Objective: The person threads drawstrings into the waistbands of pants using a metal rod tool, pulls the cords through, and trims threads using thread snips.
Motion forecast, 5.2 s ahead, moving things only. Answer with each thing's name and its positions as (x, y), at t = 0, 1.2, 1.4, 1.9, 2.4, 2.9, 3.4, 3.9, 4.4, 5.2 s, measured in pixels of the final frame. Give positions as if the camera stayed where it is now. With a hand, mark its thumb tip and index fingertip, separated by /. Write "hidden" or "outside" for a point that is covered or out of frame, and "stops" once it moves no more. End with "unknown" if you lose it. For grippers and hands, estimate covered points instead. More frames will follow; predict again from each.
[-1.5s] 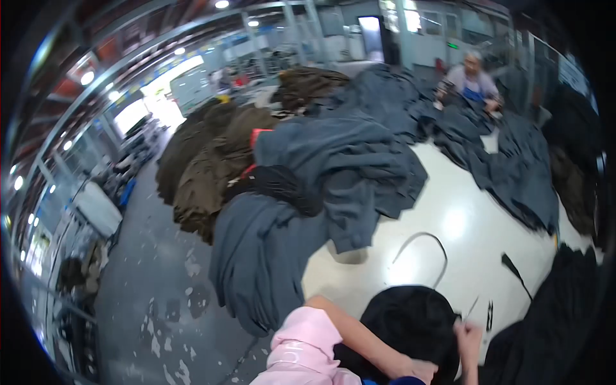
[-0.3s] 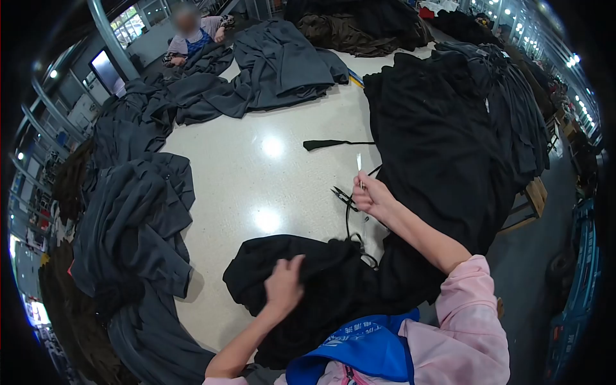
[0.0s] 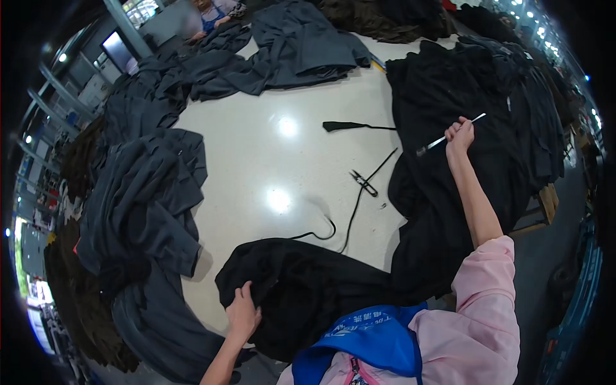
black pants: (308, 292) (301, 294) (296, 295) (293, 299) (293, 299) (293, 299) (293, 299) (293, 299) (293, 299) (346, 282)
black drawstring with metal tips: (358, 204) (358, 204) (358, 204) (284, 217) (358, 182) (365, 190) (269, 209) (276, 223) (295, 221) (335, 227)
thin metal threading rod: (450, 136) (304, 201) stops
left hand: (255, 307)/(248, 284) (267, 324)/(269, 310) (290, 307)/(282, 299) (312, 298)/(308, 297) (219, 237)/(231, 237) (172, 176)/(186, 173) (220, 180)/(238, 171) (229, 188)/(248, 177) (235, 203)/(243, 188) (323, 300)/(319, 289)
right hand: (463, 119)/(458, 117) (356, 300)/(364, 289) (313, 276)/(318, 273) (309, 235)/(311, 250) (391, 69)/(384, 79) (392, 59)/(374, 69) (256, 186)/(248, 192) (251, 203)/(239, 211) (267, 192)/(263, 205) (341, 266)/(343, 258)

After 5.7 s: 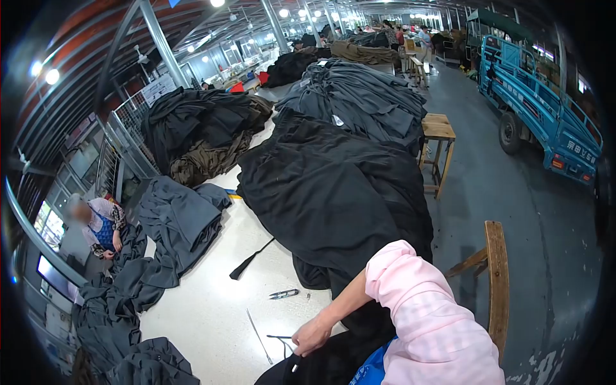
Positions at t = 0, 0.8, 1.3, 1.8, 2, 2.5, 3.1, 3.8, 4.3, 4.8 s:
black pants: (320, 373) outside outside outside outside outside outside outside (308, 374) (313, 367)
black drawstring with metal tips: (272, 327) (246, 307) (218, 288) (161, 299) (190, 321) (200, 313) (225, 342) (222, 363) (251, 355) hidden

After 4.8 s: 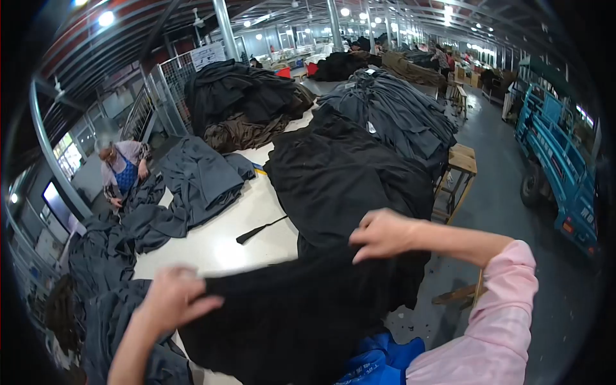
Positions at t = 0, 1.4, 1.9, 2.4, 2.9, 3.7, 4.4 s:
black pants: (294, 318) (341, 200) (363, 218) stops
thin metal threading rod: hidden (245, 289) (248, 306) outside hidden hidden hidden
left hand: (224, 307)/(195, 302) (239, 264)/(234, 262) (257, 322)/(254, 318) outside unknown
right hand: (363, 261)/(361, 241) (327, 125)/(318, 124) (301, 144)/(294, 141) outside outside unknown

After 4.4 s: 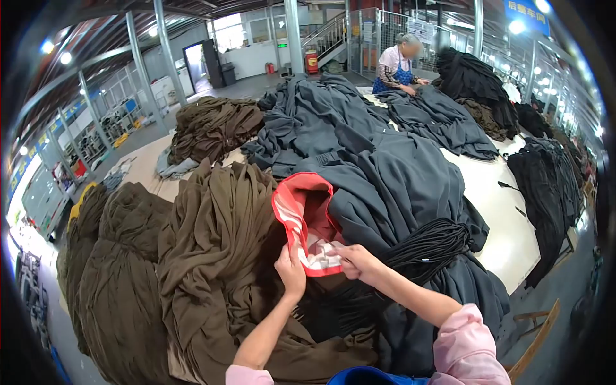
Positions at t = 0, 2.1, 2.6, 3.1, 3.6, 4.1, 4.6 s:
black thread snips: (520, 211) (520, 211) (520, 211) (525, 221) (561, 285) (533, 351) hidden
red fabric bag: (310, 223) hidden hidden hidden hidden hidden (330, 225)

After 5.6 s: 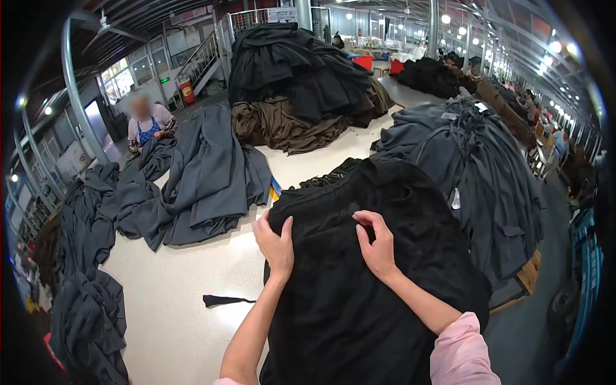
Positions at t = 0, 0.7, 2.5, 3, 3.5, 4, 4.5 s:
black pants: (366, 279) (368, 270) hidden (367, 306) (381, 321) (393, 283) (390, 272)
black thread snips: hidden hidden outside outside outside (365, 267) (359, 268)
left hand: (289, 218)/(269, 211) (310, 236)/(304, 222) unknown
right hand: (360, 225)/(359, 215) (347, 216)/(347, 218) unknown

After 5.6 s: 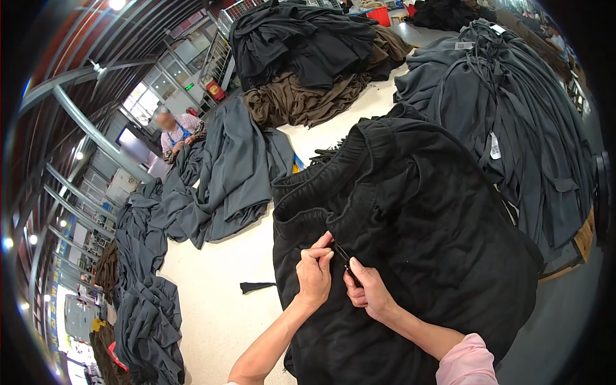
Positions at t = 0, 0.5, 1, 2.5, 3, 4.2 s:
black pants: (404, 250) (424, 249) (395, 241) (382, 225) stops
black thread snips: hidden (347, 260) (332, 278) (307, 227) (296, 234) (289, 210)
black pants: hidden hidden (294, 213) (320, 273) (319, 281) (320, 267)
left hand: (329, 250)/(322, 252) (326, 250)/(323, 255) (324, 254)/(314, 240) (307, 227)/(292, 217) (314, 248)/(313, 237) (306, 232)/(308, 219)

